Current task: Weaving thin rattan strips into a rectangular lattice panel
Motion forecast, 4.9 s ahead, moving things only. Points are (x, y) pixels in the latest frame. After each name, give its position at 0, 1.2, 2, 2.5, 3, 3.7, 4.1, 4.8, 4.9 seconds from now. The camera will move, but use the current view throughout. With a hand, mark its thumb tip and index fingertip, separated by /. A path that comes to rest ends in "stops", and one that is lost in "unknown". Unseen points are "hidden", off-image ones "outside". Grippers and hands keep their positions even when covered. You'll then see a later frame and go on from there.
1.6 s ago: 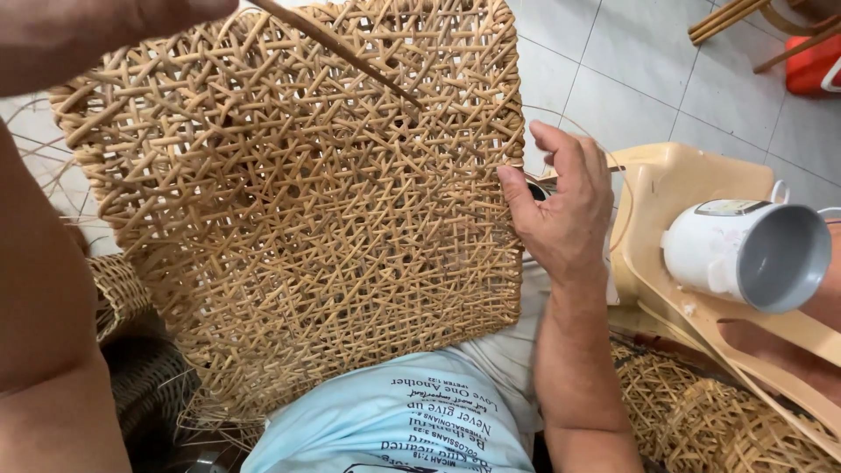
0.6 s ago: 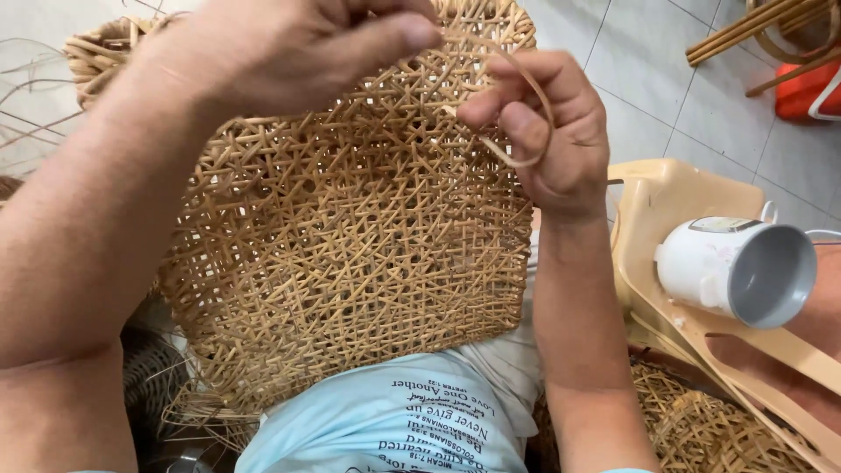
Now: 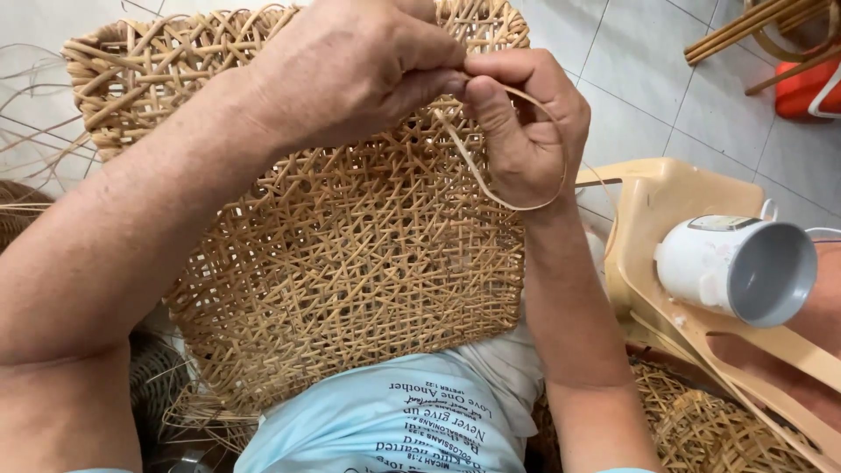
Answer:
thin rattan strip: (519, 206) (488, 219) (463, 229) (446, 233) (466, 224) (469, 200) (483, 168) (475, 137) (474, 136)
left hand: (463, 76)/(434, 82) (409, 194)/(434, 135) (396, 182)/(424, 125) (381, 100)/(383, 52) (350, 75)/(351, 38) (418, 148)/(414, 80) (412, 104)/(418, 83) (403, 117)/(399, 88) (404, 118)/(398, 87)
right hand: (479, 85)/(473, 66) (449, 103)/(443, 106) (433, 124)/(422, 122) (425, 124)/(418, 117) (455, 118)/(442, 115) (462, 103)/(453, 94) (453, 99)/(436, 102) (453, 86)/(434, 93) (451, 83)/(433, 92)

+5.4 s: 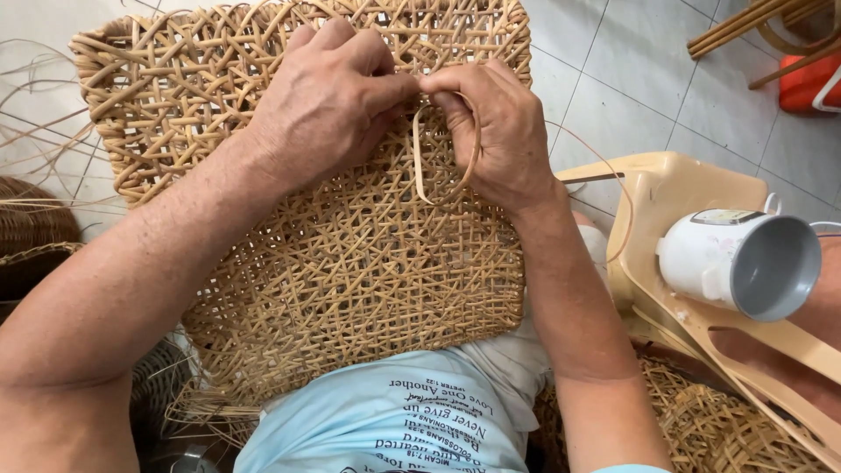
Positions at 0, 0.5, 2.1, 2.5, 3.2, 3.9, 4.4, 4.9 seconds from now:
thin rattan strip: (447, 198) (447, 183) (445, 216) (434, 56) (525, 170) (602, 227) (605, 233) (537, 176)
left hand: (413, 107)/(416, 80) (407, 155)/(413, 84) unknown
right hand: (431, 90)/(424, 86) (451, 95)/(438, 83) (427, 97)/(419, 90) (527, 119)/(540, 85) (541, 162)/(558, 171) (736, 270)/(761, 284) (767, 322)/(797, 322) (554, 191)/(556, 163)

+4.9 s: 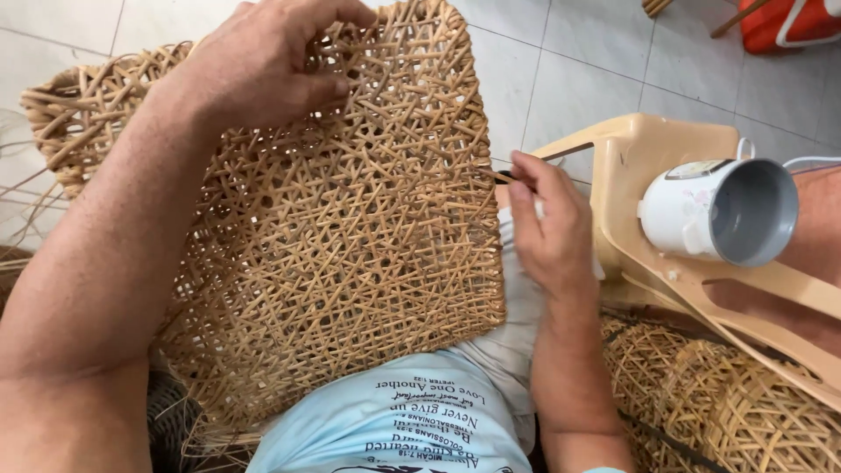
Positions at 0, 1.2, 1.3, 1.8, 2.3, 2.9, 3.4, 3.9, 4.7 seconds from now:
woven rattan lattice panel: (305, 217) (306, 218) (308, 218) (309, 218) (313, 217) (321, 216) (312, 201) (311, 199) (328, 187)
left hand: (349, 93)/(372, 25) (365, 95)/(356, 88) (366, 94)/(350, 91) (375, 98)/(358, 93) (215, 23)/(186, 12) (206, 17)/(227, 18) (207, 16)/(222, 8) (265, 22)/outside (454, 239)/(472, 201)
right hand: (520, 187)/(520, 160) (510, 175)/(521, 165) (516, 176)/(528, 170) (519, 185)/(536, 189) (504, 181)/(498, 180) (498, 177)/(498, 175) (505, 183)/(491, 182) (511, 185)/(505, 190) (523, 182)/(518, 194)

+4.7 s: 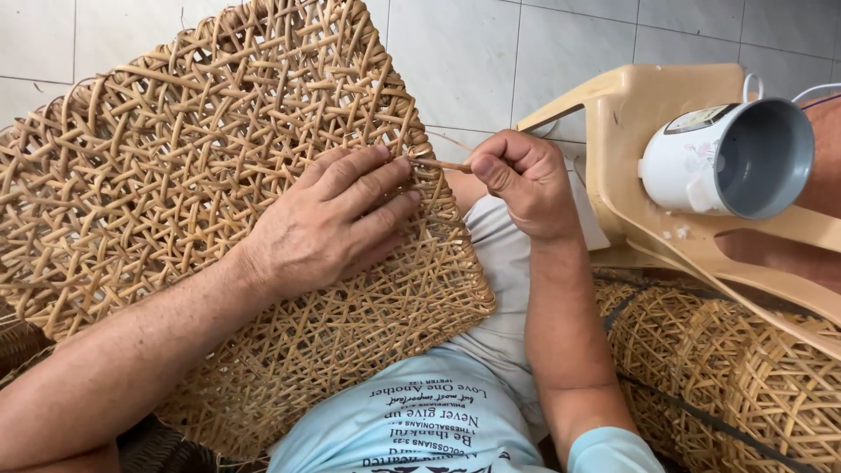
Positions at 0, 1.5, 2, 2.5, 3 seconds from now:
woven rattan lattice panel: (250, 217) (251, 211) (280, 221) (273, 225) (273, 235)
thin rattan strip: (449, 166) (433, 156) (454, 151) hidden hidden
left hand: (408, 239)/(416, 196) (407, 233)/(414, 210) (295, 74)/outside (152, 3)/outside (133, 38)/(134, 24)
right hand: (475, 158)/(475, 172) (450, 157)/(443, 162) (461, 157)/(451, 165) (458, 166)/(450, 161) (456, 182)/(451, 168)

